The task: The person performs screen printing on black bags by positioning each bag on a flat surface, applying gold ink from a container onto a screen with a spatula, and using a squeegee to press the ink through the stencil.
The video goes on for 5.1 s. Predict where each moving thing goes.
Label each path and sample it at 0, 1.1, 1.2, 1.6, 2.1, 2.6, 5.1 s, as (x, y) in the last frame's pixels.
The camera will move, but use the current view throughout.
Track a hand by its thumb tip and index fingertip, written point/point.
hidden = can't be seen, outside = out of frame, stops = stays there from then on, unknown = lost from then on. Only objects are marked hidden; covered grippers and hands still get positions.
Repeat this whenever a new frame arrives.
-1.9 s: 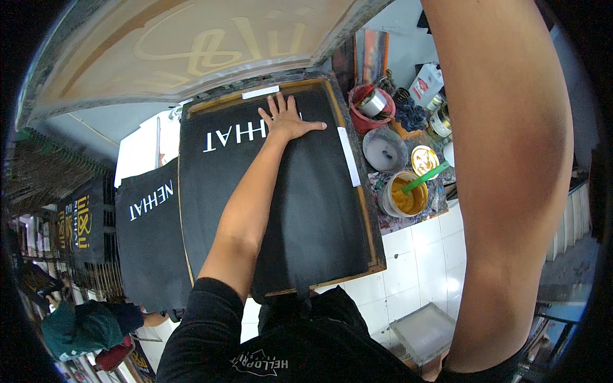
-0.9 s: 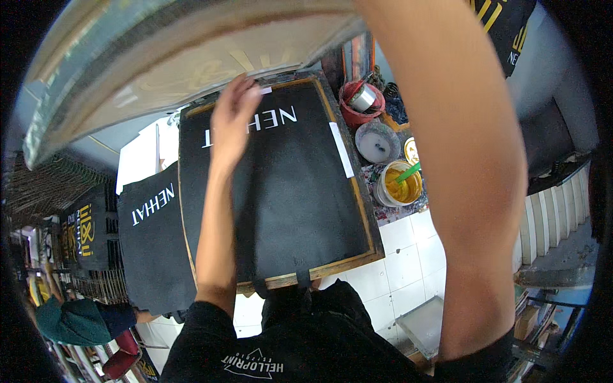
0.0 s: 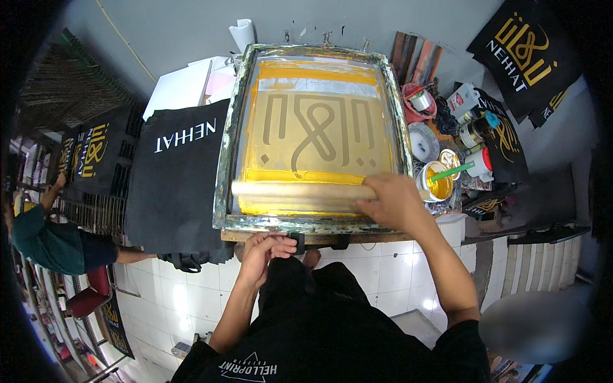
wooden squeegee: (326, 191) (318, 63) (320, 66) (315, 84) (314, 138) (317, 212) hidden
black NEHHAT tote bag: (177, 182) (177, 182) (177, 182) (177, 182) (177, 182) (177, 182) (245, 158)
left hand: (276, 240)/(284, 234) (269, 140)/(271, 133) (278, 78)/(272, 65) (277, 86)/(270, 79) (270, 142)/(265, 129) (264, 226)/(257, 199) (270, 167)/(266, 161)
right hand: (359, 203)/(368, 190) (332, 70)/(345, 60) (329, 73)/(346, 65) (326, 95)/(350, 86) (333, 148)/(354, 137) (348, 223)/(354, 209) unknown

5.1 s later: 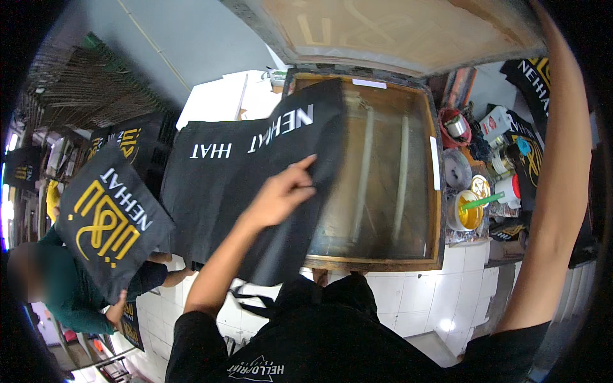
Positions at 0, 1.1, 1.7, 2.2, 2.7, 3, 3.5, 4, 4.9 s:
screen printing frame: hidden hidden hidden (347, 27) (354, 163) stops
wooden squeegee: hidden hidden hidden outside (360, 215) (359, 227) (361, 161) (359, 92) (354, 180)
black NEHHAT tote bag: (283, 182) (352, 183) (354, 180) (403, 168) hidden hidden hidden hidden hidden
left hand: (308, 194)/(304, 186) (416, 134)/(392, 96) (417, 131)/(390, 94) (345, 76)/(358, 66) (312, 259)/(318, 260) (311, 264)/(319, 259) (308, 268)/(317, 263) (309, 222)/(317, 216) (305, 182)/(304, 168)

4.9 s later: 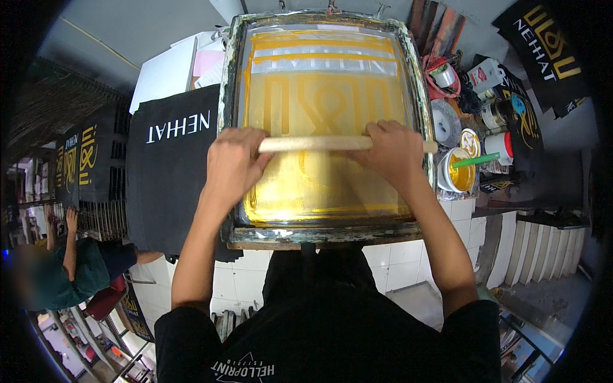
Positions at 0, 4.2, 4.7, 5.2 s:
screen printing frame: (324, 126) hidden hidden outside
left hand: (269, 154)/(264, 139) (398, 84)/(364, 43) (398, 80)/(363, 39) (353, 5)/outside

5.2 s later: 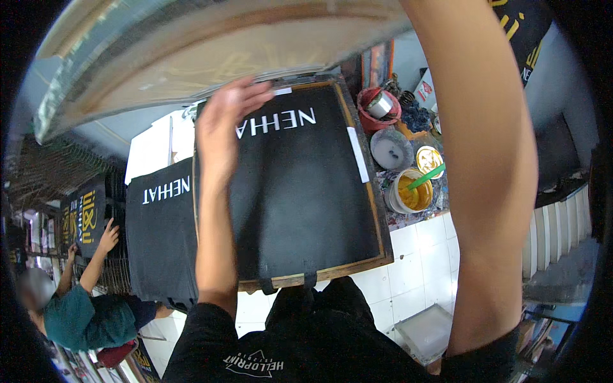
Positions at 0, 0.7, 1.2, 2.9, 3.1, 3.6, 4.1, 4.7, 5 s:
screen printing frame: (216, 53) (277, 176) (279, 177) (277, 179) (282, 178) (277, 178) (272, 180) stops
wooden squeegee: hidden (274, 230) (278, 247) (261, 92) stops
white tub of gold ink: (410, 191) (410, 191) (410, 191) (410, 191) (410, 191) (417, 191) (369, 236) (244, 260) (222, 253)
green spatula: (425, 178) (425, 178) (425, 178) (425, 178) (425, 178) (425, 178) (425, 178) (334, 223) (314, 209)
left hand: (234, 93)/(247, 79) (252, 283)/(259, 277) (253, 288)/(261, 281) (248, 278)/(263, 286) (263, 256)/(275, 262) (339, 247)/(340, 244) (366, 279)/(332, 195) (271, 290)/(244, 217) (249, 283)/(233, 213)
right hand: outside (303, 236)/(308, 221) (313, 250)/(310, 238) (441, 143)/(448, 131) (425, 222)/(448, 212) (398, 205)/(424, 190) (384, 282)/(365, 212) (297, 266)/(285, 252) (294, 241)/(279, 226)

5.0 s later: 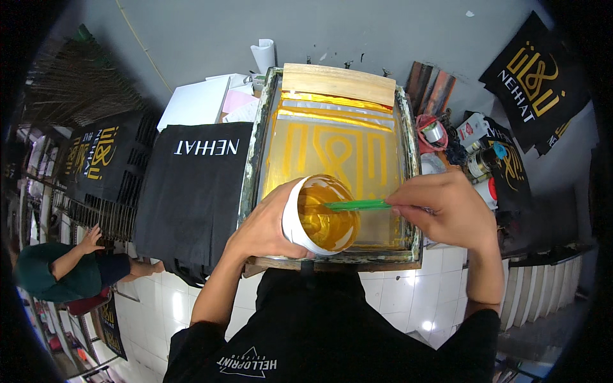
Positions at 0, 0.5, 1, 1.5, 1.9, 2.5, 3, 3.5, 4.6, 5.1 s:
white tub of gold ink: (321, 214) (304, 197) (302, 170) (301, 171) (296, 173) (311, 180) (330, 150) (292, 171) (322, 184) (318, 152)
green spatula: (362, 205) (354, 165) (357, 176) (360, 165) (351, 168) (350, 201) (390, 152) (378, 146) (347, 213) (374, 182)
left hand: (312, 256)/(313, 183) (302, 237)/(307, 164) (305, 210)/(292, 148) (308, 196)/(279, 149) (304, 197)/(273, 153) (315, 216)/(295, 155) (338, 190)/(322, 138) (309, 214)/(274, 158) (314, 215)/(304, 157) (331, 194)/(308, 138)
right hand: (399, 215)/(392, 199) (382, 180)/(375, 164) (390, 184)/(382, 163) (382, 185)/(373, 161) (369, 187)/(363, 164) (367, 198)/(363, 204) (417, 155)/(409, 163) (381, 166)/(383, 156) (372, 213)/(359, 210) (404, 187)/(389, 187)

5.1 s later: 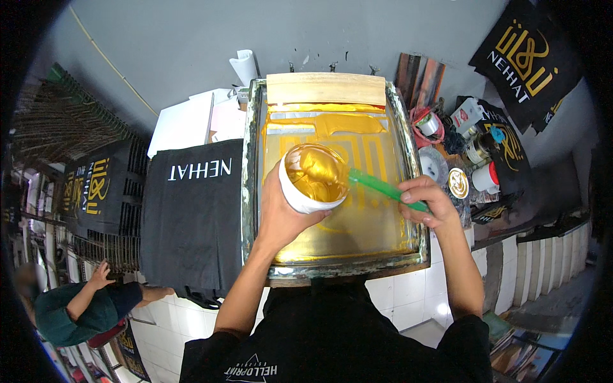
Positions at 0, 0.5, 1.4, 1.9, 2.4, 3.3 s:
white tub of gold ink: (313, 178) (282, 217) (302, 198) (438, 203) (453, 210) hidden
green spatula: (374, 184) (336, 141) (390, 164) (473, 203) stops
left hand: (332, 211)/(301, 157) (302, 249)/(255, 199) (317, 229)/(285, 174) (444, 236)/(424, 178) (418, 154)/(402, 122) (285, 103)/(279, 89)
right hand: (406, 195)/(391, 196) (342, 159)/(342, 147) (416, 170)/(410, 176) (474, 207)/(470, 179) (438, 223)/(458, 212) (375, 109)/(379, 86)

